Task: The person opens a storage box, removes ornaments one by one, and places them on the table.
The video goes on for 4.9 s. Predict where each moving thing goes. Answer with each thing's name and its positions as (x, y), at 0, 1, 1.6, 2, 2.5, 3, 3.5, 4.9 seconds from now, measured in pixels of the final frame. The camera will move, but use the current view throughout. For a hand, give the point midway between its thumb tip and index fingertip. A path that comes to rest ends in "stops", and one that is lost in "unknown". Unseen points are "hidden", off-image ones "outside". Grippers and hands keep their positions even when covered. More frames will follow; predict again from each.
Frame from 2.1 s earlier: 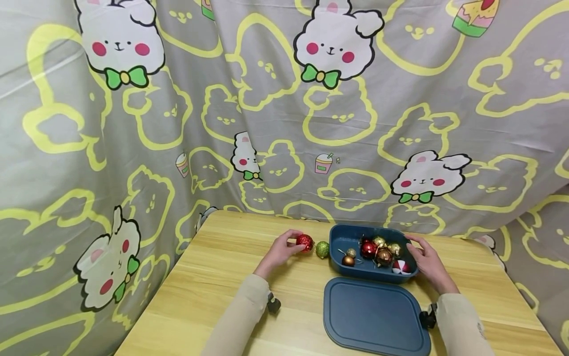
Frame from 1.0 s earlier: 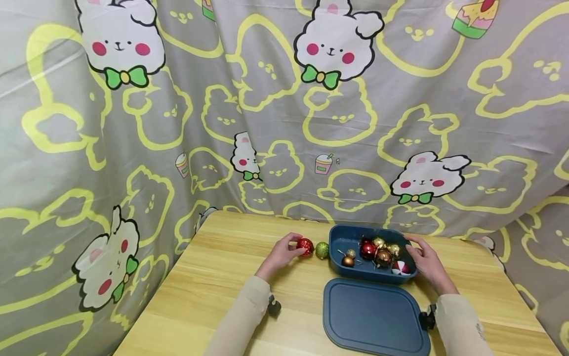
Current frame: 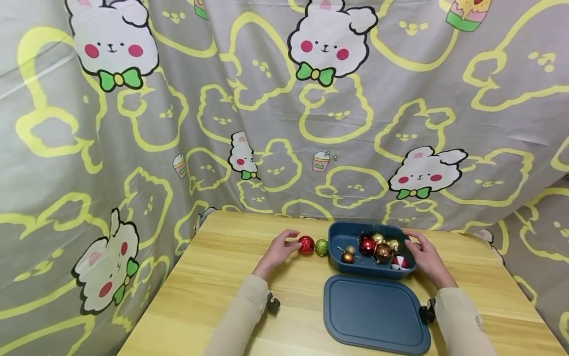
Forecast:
left hand: (301, 240) (335, 228) (367, 237) (376, 241) (388, 247) (388, 243) stops

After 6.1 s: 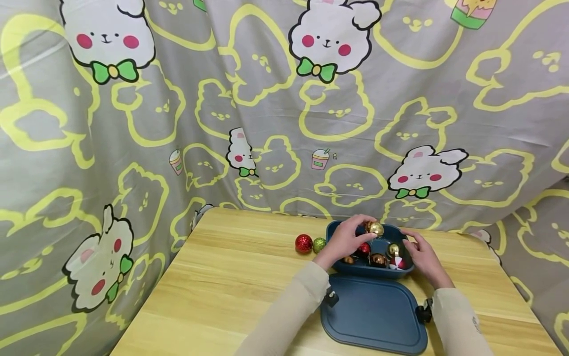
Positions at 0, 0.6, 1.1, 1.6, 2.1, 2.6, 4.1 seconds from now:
shiny gold ball ornament: (376, 229) (354, 222) (331, 219) (309, 222) (295, 225) (288, 227) (287, 239)
left hand: (379, 230) (357, 222) (333, 219) (309, 221) (295, 224) (290, 227) (287, 238)

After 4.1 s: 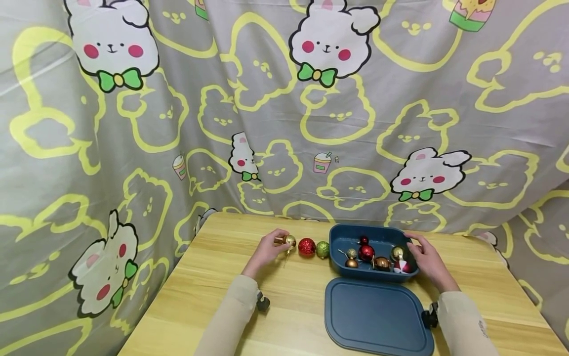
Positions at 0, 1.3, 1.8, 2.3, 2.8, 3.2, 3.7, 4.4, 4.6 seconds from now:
left hand: (289, 241) (291, 243) (294, 235) (320, 233) (356, 243) (361, 247) (360, 251) (360, 258) (361, 256)

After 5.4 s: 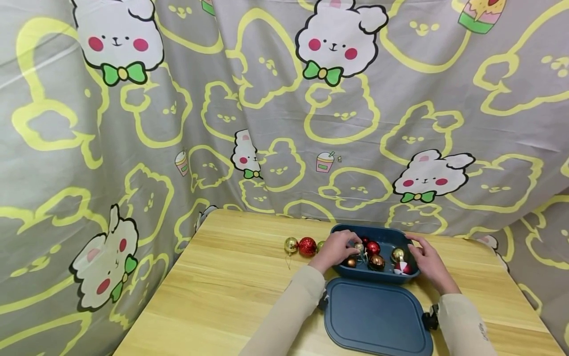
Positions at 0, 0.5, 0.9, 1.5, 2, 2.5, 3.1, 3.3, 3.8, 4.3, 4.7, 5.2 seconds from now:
small pale gold ornament: (358, 248) (359, 244) (360, 241) (356, 235) (345, 229) (329, 227) (303, 228) (297, 229) (284, 231) (277, 235) (277, 238) (279, 240)
left hand: (363, 250) (364, 246) (363, 244) (360, 236) (349, 231) (332, 228) (306, 229) (300, 230) (287, 233) (279, 237) (278, 239) (279, 243)

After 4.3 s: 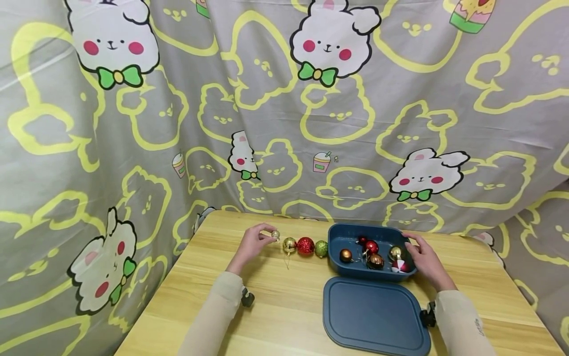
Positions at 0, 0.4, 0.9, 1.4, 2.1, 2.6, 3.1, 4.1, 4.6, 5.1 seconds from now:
left hand: (277, 237) (276, 239) (277, 244) (278, 245) (279, 246) (278, 246) (278, 243) (342, 232) (361, 239) (367, 244)

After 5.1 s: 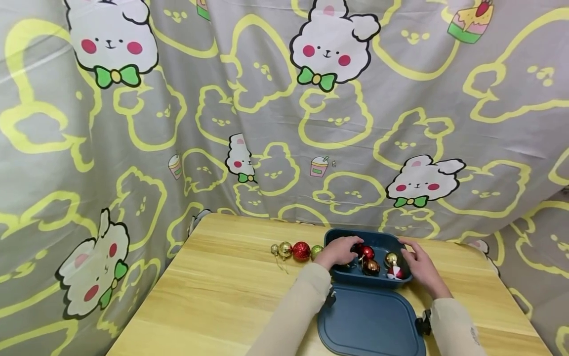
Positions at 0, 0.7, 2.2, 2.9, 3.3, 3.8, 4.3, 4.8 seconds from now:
small dark red ornament: (359, 247) (359, 250) (356, 244) (356, 238) (353, 235) (344, 229) (331, 226) (313, 223)
left hand: (364, 249) (363, 253) (366, 247) (363, 240) (361, 237) (351, 231) (337, 227) (318, 225)

